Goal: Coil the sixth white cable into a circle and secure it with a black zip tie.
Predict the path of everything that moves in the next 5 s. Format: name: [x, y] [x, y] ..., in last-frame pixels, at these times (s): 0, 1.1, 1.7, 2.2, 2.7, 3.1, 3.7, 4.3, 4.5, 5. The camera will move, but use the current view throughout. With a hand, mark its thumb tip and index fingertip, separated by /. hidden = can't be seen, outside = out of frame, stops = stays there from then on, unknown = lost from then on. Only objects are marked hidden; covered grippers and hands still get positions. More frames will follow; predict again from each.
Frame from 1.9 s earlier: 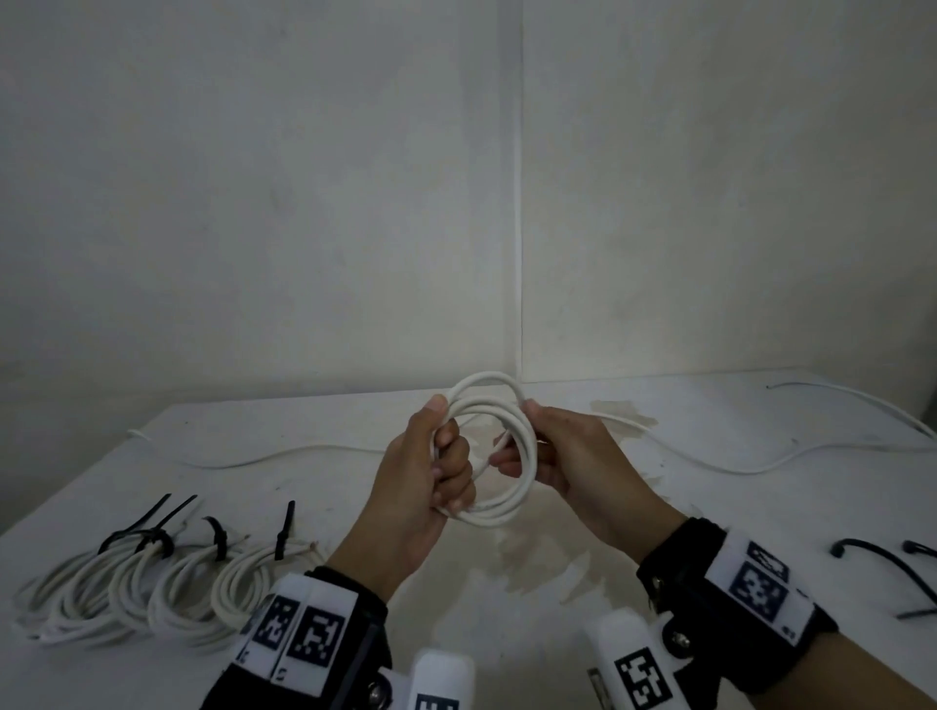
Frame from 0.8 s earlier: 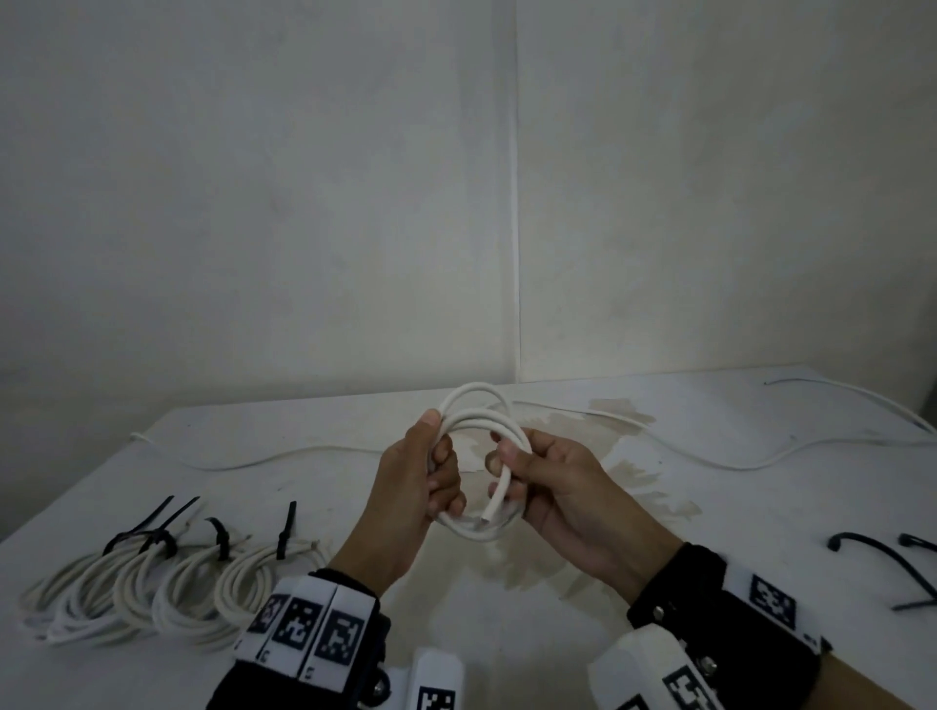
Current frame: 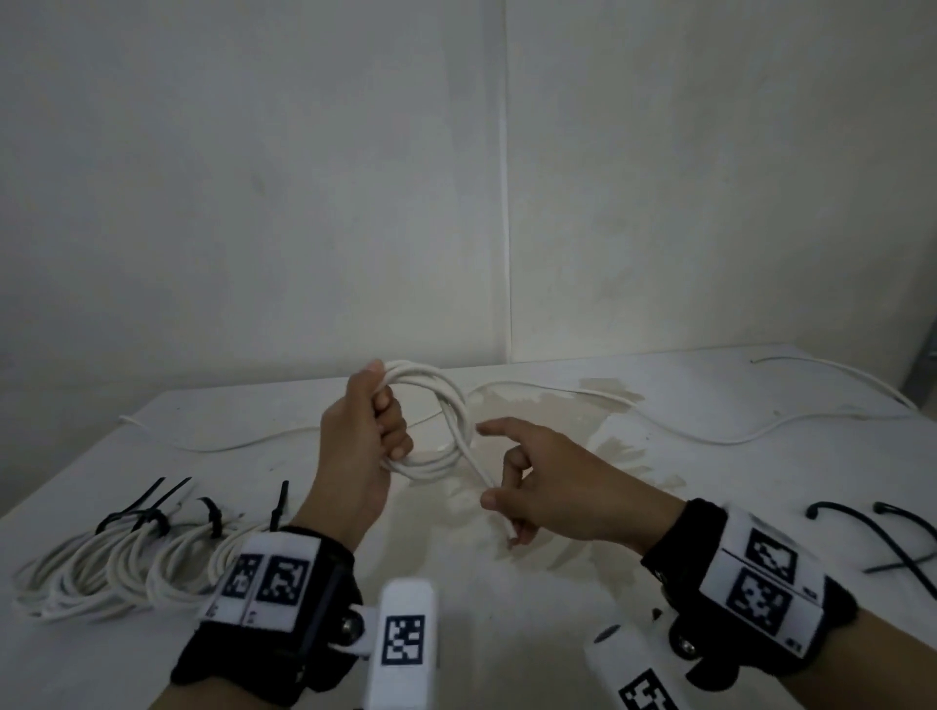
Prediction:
white cable (sixth): [425, 422] [467, 460] [486, 462] [500, 451] [501, 464] [506, 454] [543, 465] [615, 477] [658, 475] [744, 517]
left hand: [383, 361]/[379, 405] [409, 402]/[472, 459] [435, 394]/[453, 450] [454, 394]/[478, 438] [463, 394]/[466, 446] [461, 398]/[498, 446] [509, 394]/[516, 445] [582, 403]/[609, 456] [639, 420]/[644, 460] [724, 456]/[717, 488]
right hand: [472, 496]/[465, 423] [483, 408]/[460, 391] [487, 406]/[466, 390] [506, 395]/[488, 389] [512, 392]/[483, 395] [529, 393]/[525, 431] [551, 381]/[521, 412] [625, 394]/[576, 409] [663, 397]/[629, 404] [787, 443]/[750, 437]

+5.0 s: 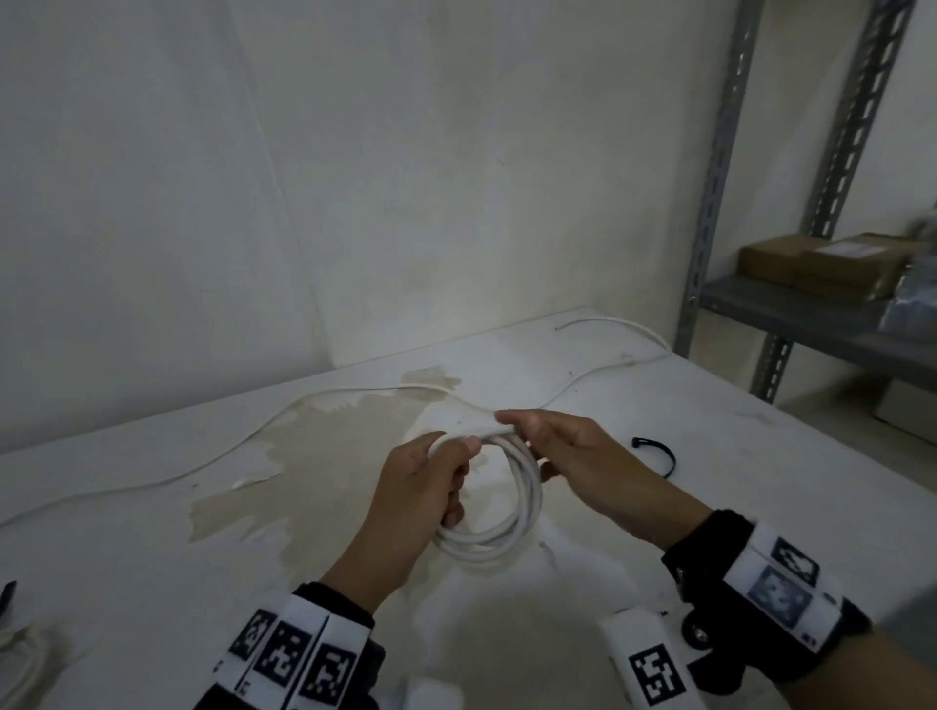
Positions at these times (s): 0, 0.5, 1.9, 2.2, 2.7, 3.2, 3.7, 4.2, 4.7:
white cable (sixth): [486, 495] [475, 483] [270, 507] [216, 520] [207, 532] [229, 549] [220, 554] [214, 565] [223, 564]
black zip tie: [621, 463] [628, 458] [233, 484] [174, 508] [142, 502] [167, 492] [151, 496] [145, 488] [152, 475]
left hand: [469, 438]/[454, 475] [455, 433]/[448, 465] [240, 459]/[244, 425] [178, 464]/[172, 439] [178, 470]/[184, 474] [188, 484]/[214, 468] [188, 488]/[195, 488] [184, 465]/[197, 505] [197, 466]/[221, 477]
right hand: [517, 414]/[489, 414] [633, 478]/[649, 466] [276, 496]/[291, 483] [225, 518]/[242, 509] [160, 542]/[123, 534] [187, 500]/[195, 508] [185, 504]/[191, 514] [184, 488]/[180, 496] [194, 492]/[188, 504]

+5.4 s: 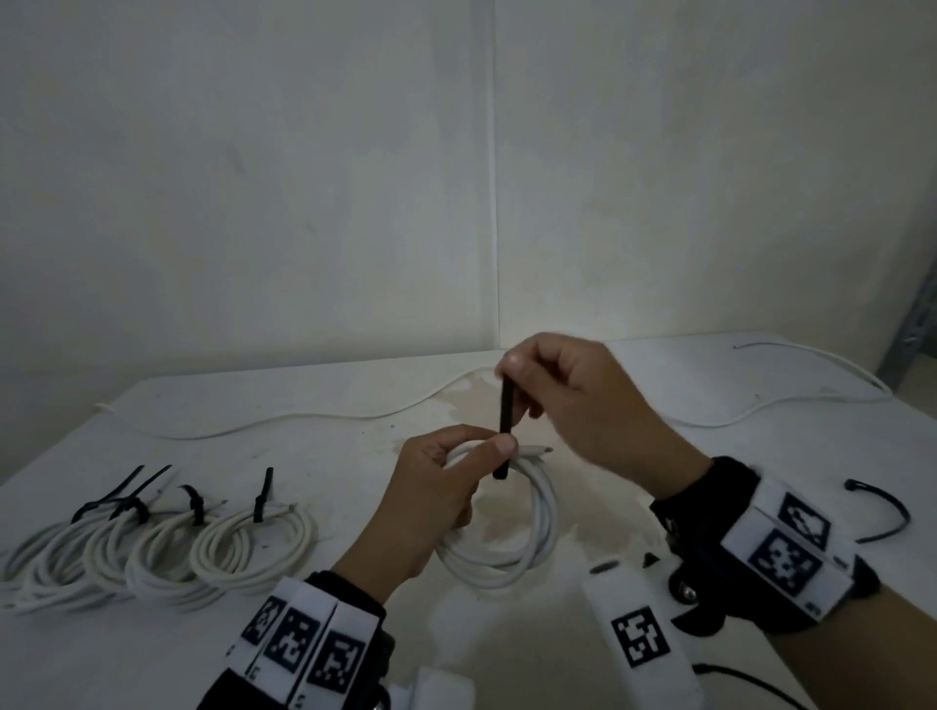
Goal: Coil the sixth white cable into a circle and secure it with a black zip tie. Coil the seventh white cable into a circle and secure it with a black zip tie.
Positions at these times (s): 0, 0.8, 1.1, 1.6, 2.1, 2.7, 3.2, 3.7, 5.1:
white cable (sixth): [498, 515] [502, 521] [484, 502] [481, 451] [447, 473] [390, 509] [318, 543] [328, 541] [328, 541]
black zip tie: [505, 425] [512, 384] [476, 380] [506, 361] [495, 386] [381, 422] [304, 478] [317, 477] [317, 477]
white cable (seventh): [483, 369] [483, 369] [483, 369] [483, 369] [483, 369] [483, 369] [483, 369] [483, 369] [339, 317]
left hand: [500, 434]/[510, 457] [507, 441]/[514, 461] [480, 417]/[483, 444] [410, 406]/[458, 445] [377, 402]/[410, 455] [333, 493]/[354, 493] [272, 513]/[258, 548] [246, 467]/[244, 486] [338, 349]/[330, 360]
right hand: [505, 357]/[499, 382] [487, 379]/[498, 408] [489, 404]/[467, 432] [517, 379]/[488, 413] [481, 418]/[464, 462] [388, 453]/[385, 421] [372, 457]/[380, 444] [404, 455]/[418, 438] [360, 331]/[372, 342]

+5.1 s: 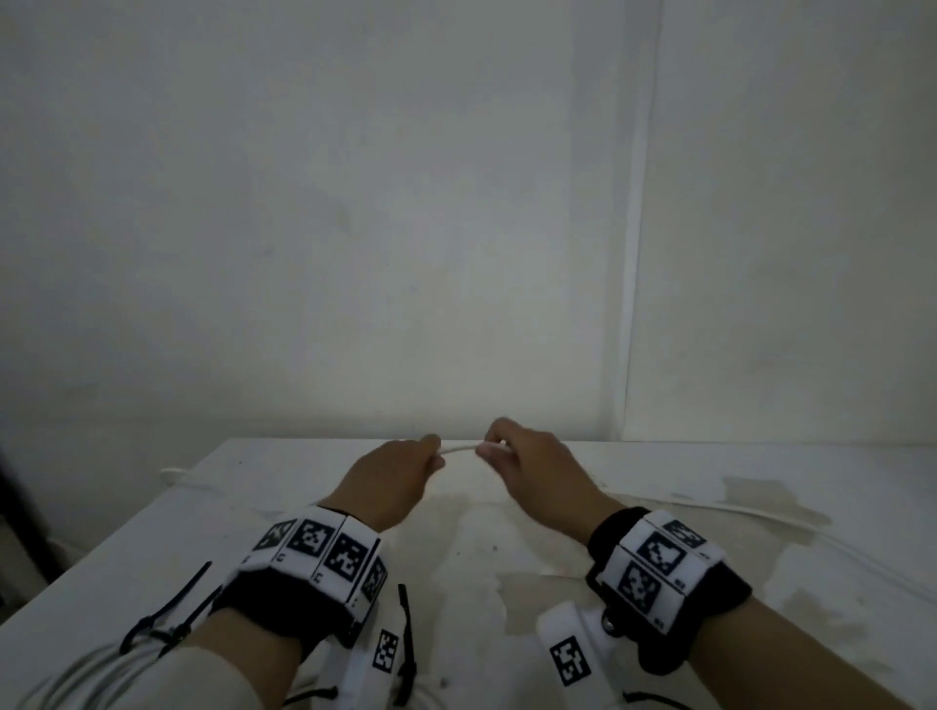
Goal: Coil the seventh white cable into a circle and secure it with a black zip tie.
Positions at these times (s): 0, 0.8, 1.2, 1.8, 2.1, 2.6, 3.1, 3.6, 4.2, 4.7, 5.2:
white cable (seventh): [463, 448] [542, 429] [592, 362] [554, 470] [524, 558] [561, 564] [564, 564] [574, 554] [584, 549] [560, 555] [557, 566]
left hand: [439, 452]/[428, 461] [538, 441]/[513, 453] [436, 449]/[424, 482] [385, 475]/[411, 508] [467, 510]/[507, 522] [666, 694]/outside [601, 585]/[664, 659] [611, 580]/[643, 636] [615, 666]/[596, 650] [573, 611]/[550, 640] [580, 635]/[579, 676]
right hand: [474, 439]/[486, 453] [582, 474]/[588, 460] [796, 398]/[807, 430] [768, 599]/[778, 588] outside [642, 615]/[620, 618] [667, 595]/[663, 638] [671, 590]/[667, 634] [695, 572]/[702, 620] [674, 606]/[697, 664] [670, 611]/[681, 653]

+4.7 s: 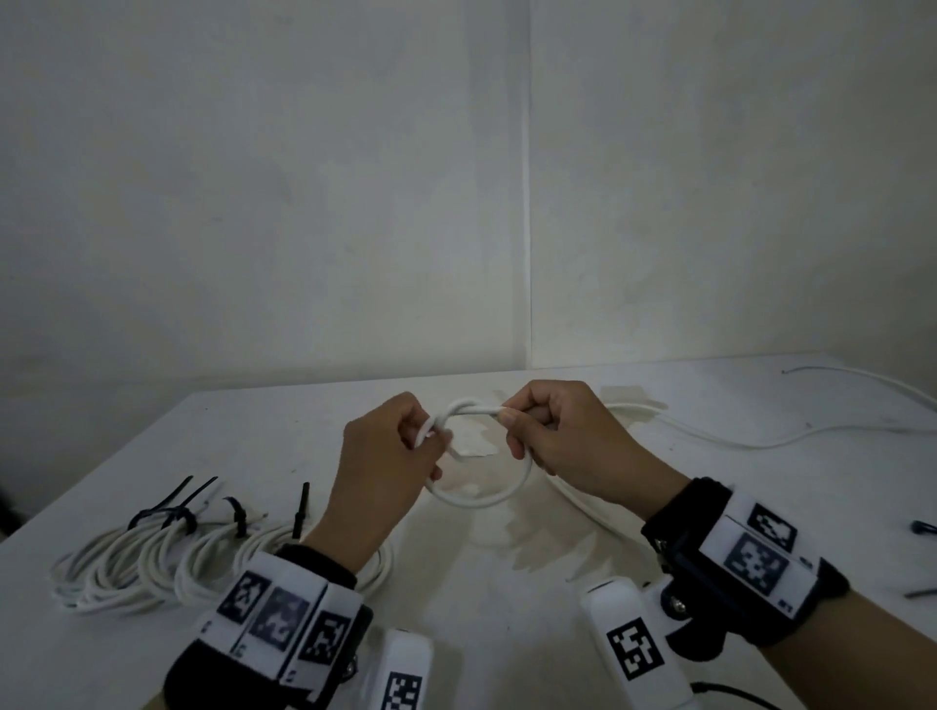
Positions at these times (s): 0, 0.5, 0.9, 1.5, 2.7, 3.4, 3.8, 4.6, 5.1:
white cable (seventh): [479, 452] [475, 463] [491, 477] [480, 443] [415, 435] [465, 469] [434, 431] [350, 382] [354, 387]
left hand: [446, 426]/[428, 438] [447, 435]/[443, 451] [450, 449]/[456, 494] [431, 411]/[449, 446] [388, 399]/[396, 441] [448, 418]/[441, 461] [395, 379]/[394, 418] [308, 342]/[323, 379] [310, 352]/[327, 379]
right hand: [496, 407]/[500, 427] [500, 418]/[502, 435] [512, 425]/[512, 440] [502, 394]/[500, 404] [425, 473]/[427, 474] [463, 393]/[478, 396] [507, 389]/[474, 363] [444, 481]/[433, 480] [433, 494]/[426, 503]

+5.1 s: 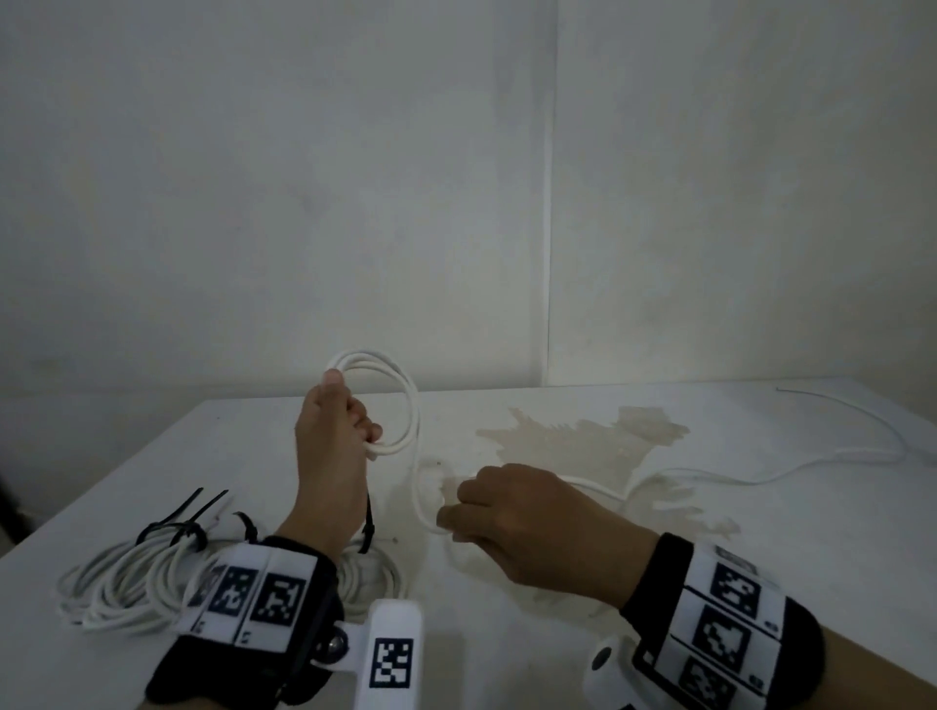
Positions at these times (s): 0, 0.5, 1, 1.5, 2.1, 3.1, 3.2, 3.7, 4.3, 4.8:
white cable (seventh): [376, 407] [484, 476] [498, 492] [514, 488] [408, 426] [401, 422] [411, 423] [472, 485] [498, 483] [501, 496]
left hand: [332, 369]/[350, 398] [467, 420]/[493, 463] [483, 422]/[473, 476] [495, 423]/[475, 469] [356, 380]/[355, 422] [361, 380]/[371, 421] [383, 382]/[395, 428] [455, 407]/[472, 486] [468, 416]/[468, 464] [467, 437]/[480, 472]
right hand: [457, 522]/[448, 530] [461, 463]/[479, 454] [495, 427]/[484, 439] [500, 419]/[505, 445] [566, 428]/[566, 434] [480, 494]/[479, 504] [459, 506]/[464, 517] [463, 463]/[471, 444] [498, 391]/[509, 449] [496, 408]/[497, 436]

